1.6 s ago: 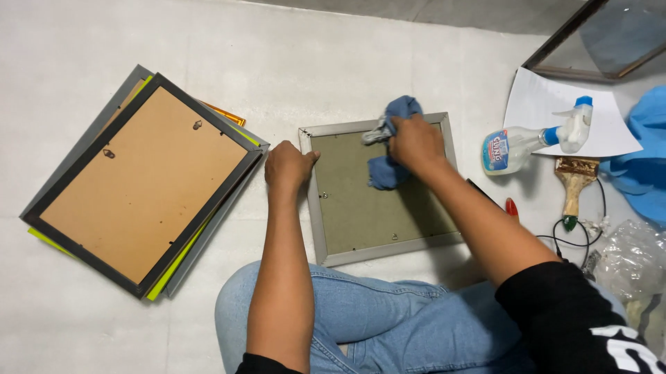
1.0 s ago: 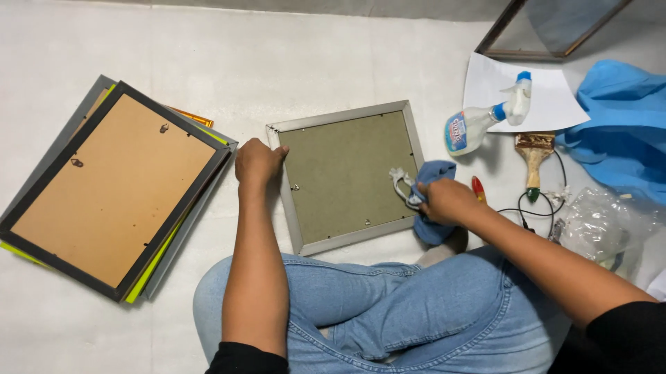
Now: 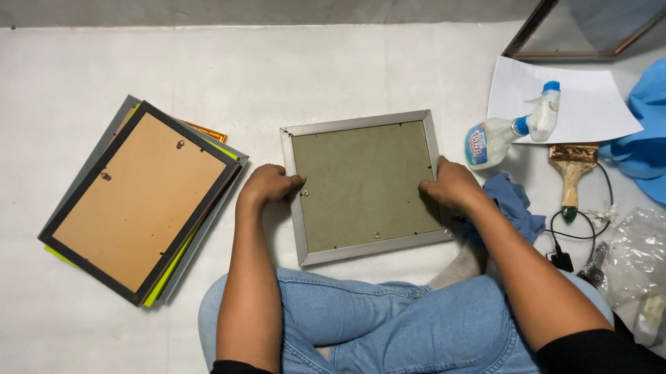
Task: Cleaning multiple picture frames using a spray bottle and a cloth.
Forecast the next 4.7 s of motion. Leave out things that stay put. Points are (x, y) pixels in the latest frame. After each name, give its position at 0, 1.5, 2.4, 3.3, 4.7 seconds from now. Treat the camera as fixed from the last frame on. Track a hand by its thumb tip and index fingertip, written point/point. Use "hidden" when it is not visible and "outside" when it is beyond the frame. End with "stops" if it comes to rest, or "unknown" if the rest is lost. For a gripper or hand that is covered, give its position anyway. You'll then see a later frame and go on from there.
gold picture frame with gray back: (366, 186) (358, 165) (358, 172) (358, 172) (370, 168)
blue and white cleaning cloth: (507, 208) (507, 208) (507, 216) (399, 212) (324, 198)
left hand: (303, 184)/(290, 191) (303, 159)/(292, 161) (306, 154)/(281, 152) (391, 204)/(397, 175) (290, 179)/(282, 177)
right hand: (423, 185)/(442, 166) (427, 163)/(427, 147) (468, 216)/(475, 203) (442, 180)/(432, 182) (339, 198)/(333, 179)

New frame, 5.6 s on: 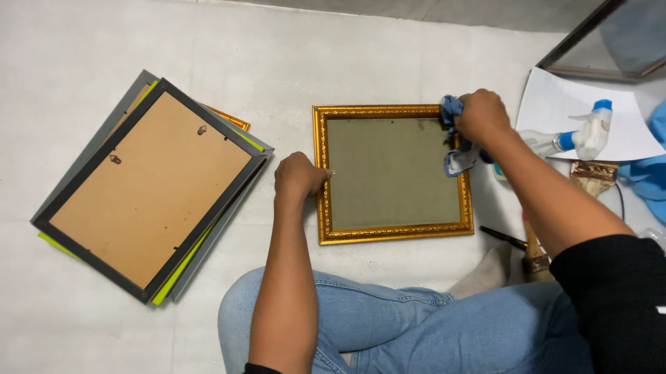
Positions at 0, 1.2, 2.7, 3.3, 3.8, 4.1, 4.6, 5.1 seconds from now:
blue and white cleaning cloth: (455, 133) (328, 219) (369, 128) (408, 190) (403, 171) (419, 191) (481, 159) (472, 137)
left hand: (330, 177)/(308, 173) (312, 151)/(311, 164) (327, 141)/(315, 121) (382, 172)/(381, 177) (394, 175)/(394, 163) (398, 167)/(381, 133) (368, 160)/(343, 126) (334, 154)/(313, 134)
right hand: (459, 122)/(461, 107) (344, 239)/(331, 211) (378, 107)/(376, 112) (432, 176)/(427, 164) (416, 173)/(434, 133) (412, 182)/(410, 169) (478, 150)/(490, 143) (469, 126)/(470, 111)

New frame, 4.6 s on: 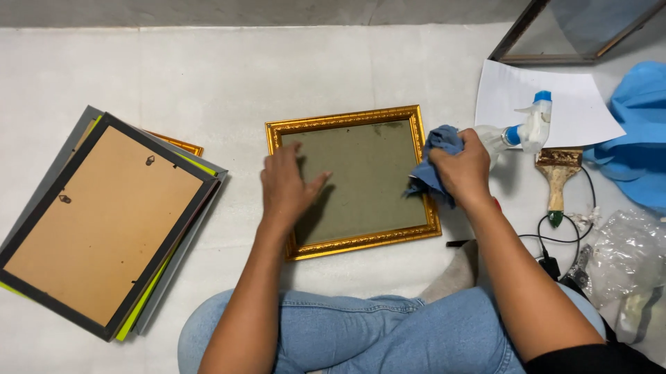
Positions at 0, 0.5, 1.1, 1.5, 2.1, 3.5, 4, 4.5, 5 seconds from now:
gold picture frame with gray back: (353, 182) (354, 187) (346, 186) (349, 183) (355, 180) (349, 167) (242, 146) (97, 219) (110, 231)
blue and white cleaning cloth: (435, 164) (436, 139) (449, 235) (381, 239) (340, 242) (451, 235) stops
left hand: (327, 175)/(299, 144) (294, 172)/(273, 153) (285, 164)/(266, 150) (290, 161)/(270, 147) (289, 169)/(277, 149) (288, 157)/(286, 168) (137, 182)/(156, 186) outside/(28, 292) (24, 299)/(38, 309)
right hand: (435, 154)/(446, 146) (431, 129)/(431, 115) (432, 230)/(444, 224) (351, 262)/(356, 237) (318, 286)/(309, 269) (405, 183)/(429, 168) (417, 161)/(419, 163) (405, 173)/(411, 171) (405, 186)/(410, 184)

